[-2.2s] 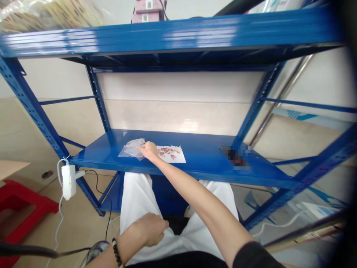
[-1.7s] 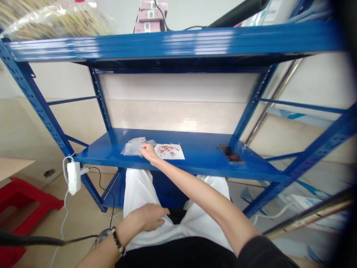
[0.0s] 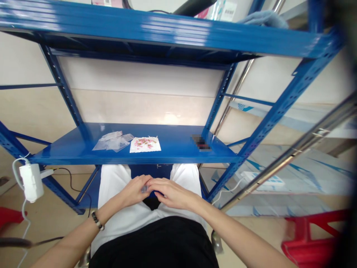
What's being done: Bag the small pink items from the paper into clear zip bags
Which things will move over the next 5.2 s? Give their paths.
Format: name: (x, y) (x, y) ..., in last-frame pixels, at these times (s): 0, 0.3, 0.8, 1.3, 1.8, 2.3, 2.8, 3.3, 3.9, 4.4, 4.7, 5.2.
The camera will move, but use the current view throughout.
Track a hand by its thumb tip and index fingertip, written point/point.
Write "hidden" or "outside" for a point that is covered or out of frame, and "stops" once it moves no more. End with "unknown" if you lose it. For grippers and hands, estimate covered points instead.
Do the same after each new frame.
clear zip bag: (146, 189) (142, 184) (136, 177) (139, 178) (137, 177) (138, 182) (137, 183) (137, 182) (139, 185) stops
left hand: (150, 190)/(151, 187) (153, 199)/(155, 196) (144, 179)/(141, 180) (152, 179)/(147, 180) (150, 177)/(146, 178) (149, 176)/(148, 177) (148, 173)/(147, 176) (146, 169)/(146, 173) (148, 175)/(149, 174) (152, 178)/(148, 181) stops
right hand: (157, 194)/(147, 195) (153, 206)/(149, 206) (156, 172)/(147, 173) (152, 145)/(152, 144) (154, 141)/(153, 143) (137, 169)/(137, 172) (154, 146)/(152, 146) (151, 145)/(150, 145) (142, 168)/(142, 169) (153, 145)/(152, 146) (149, 146)/(151, 148) (152, 147)/(151, 148)

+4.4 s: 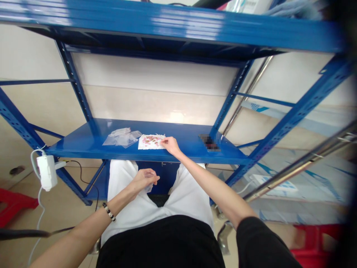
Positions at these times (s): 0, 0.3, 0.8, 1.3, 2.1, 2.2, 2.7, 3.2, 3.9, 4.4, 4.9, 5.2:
right hand: (161, 143)/(160, 144) (157, 144)/(159, 146) (160, 145)/(159, 146) (154, 147)/(153, 148) (161, 160)/(157, 162) (162, 156)/(159, 157) (164, 140)/(164, 140) (163, 139)/(164, 139) (158, 143)/(157, 144) (159, 141)/(159, 143) (148, 169)/(148, 169) (149, 169)/(149, 170)

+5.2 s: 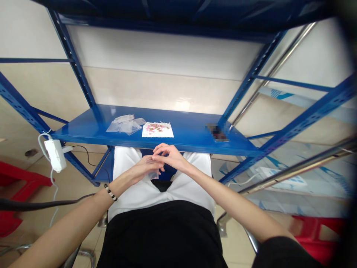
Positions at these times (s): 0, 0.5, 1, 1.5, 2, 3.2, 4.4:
clear zip bag: (153, 173) (155, 174) (153, 170) (153, 171) (162, 181) (169, 156) (165, 170)
left hand: (164, 165)/(164, 165) (164, 161)/(164, 162) (162, 158)/(161, 161) (165, 164)/(164, 162) (172, 179)/(172, 180) (167, 167)/(166, 167) (163, 158)/(162, 162)
right hand: (153, 157)/(153, 158) (170, 138)/(167, 138) (168, 127)/(168, 127) (162, 138)/(163, 140) (164, 167)/(163, 173) (174, 154)/(175, 145) (168, 160)/(166, 166)

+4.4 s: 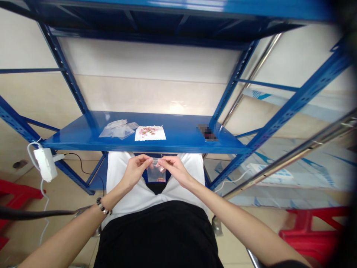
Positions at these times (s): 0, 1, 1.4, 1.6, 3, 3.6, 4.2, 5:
clear zip bag: (156, 170) (158, 179) (157, 169) (155, 169) (155, 171) (156, 166) (157, 165) (183, 132)
left hand: (154, 159)/(154, 163) (158, 165)/(156, 170) (156, 160)/(156, 165) (153, 159)/(153, 163) (158, 164)/(156, 168) (154, 158)/(154, 162) (154, 160)/(152, 165) (161, 172)/(160, 178)
right hand: (159, 161)/(158, 167) (163, 167)/(164, 175) (162, 162)/(162, 167) (161, 161)/(161, 167) (158, 164)/(159, 167) (161, 158)/(163, 161) (166, 157)/(166, 160) (186, 124)/(187, 126)

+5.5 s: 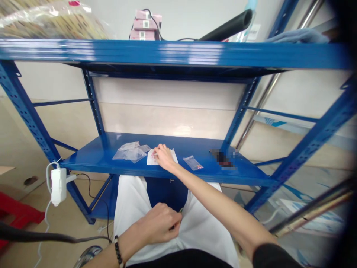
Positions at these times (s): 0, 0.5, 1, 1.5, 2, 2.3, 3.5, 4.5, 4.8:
clear zip bag: hidden hidden hidden (130, 145) (152, 164) (181, 205) (178, 198) (173, 198) (170, 199)
clear zip bag: hidden hidden hidden (130, 147) (150, 166) (177, 203) (139, 151) hidden hidden
left hand: (174, 226)/(174, 229) (171, 217)/(170, 219) (169, 214)/(167, 218) (166, 209)/(164, 213) (165, 200)/(166, 202) (177, 221)/(180, 192) (136, 144)/(131, 140) (168, 203)/(176, 196) (170, 201)/(174, 201)
right hand: (158, 155)/(155, 153) (134, 147)/(133, 148) (131, 151)/(130, 151) (131, 136)/(130, 137) (157, 157)/(158, 159) (185, 194)/(186, 191) (185, 194)/(185, 189) (180, 199)/(178, 188) (180, 204)/(171, 201)

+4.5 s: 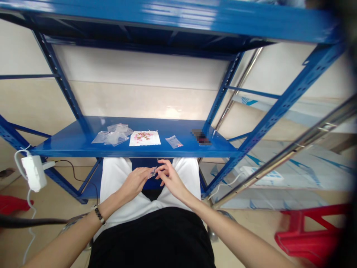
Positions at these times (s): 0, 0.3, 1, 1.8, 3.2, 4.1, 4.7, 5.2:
clear zip bag: (153, 172) (150, 172) hidden hidden (142, 171) (135, 160) (132, 159) (130, 158)
left hand: (149, 176)/(156, 170) (150, 174)/(154, 175) (149, 186)/(152, 184) (154, 195)/(155, 192) (146, 172)/(143, 176) (145, 160)/(139, 164) (141, 158)/(136, 162) (140, 156)/(136, 161)
right hand: (159, 172)/(158, 163) (158, 176)/(150, 174) (151, 193)/(146, 193) (150, 202)/(146, 200) (163, 192)/(149, 188) (149, 137)/(150, 138) (143, 136)/(144, 137) (133, 146)/(134, 148)

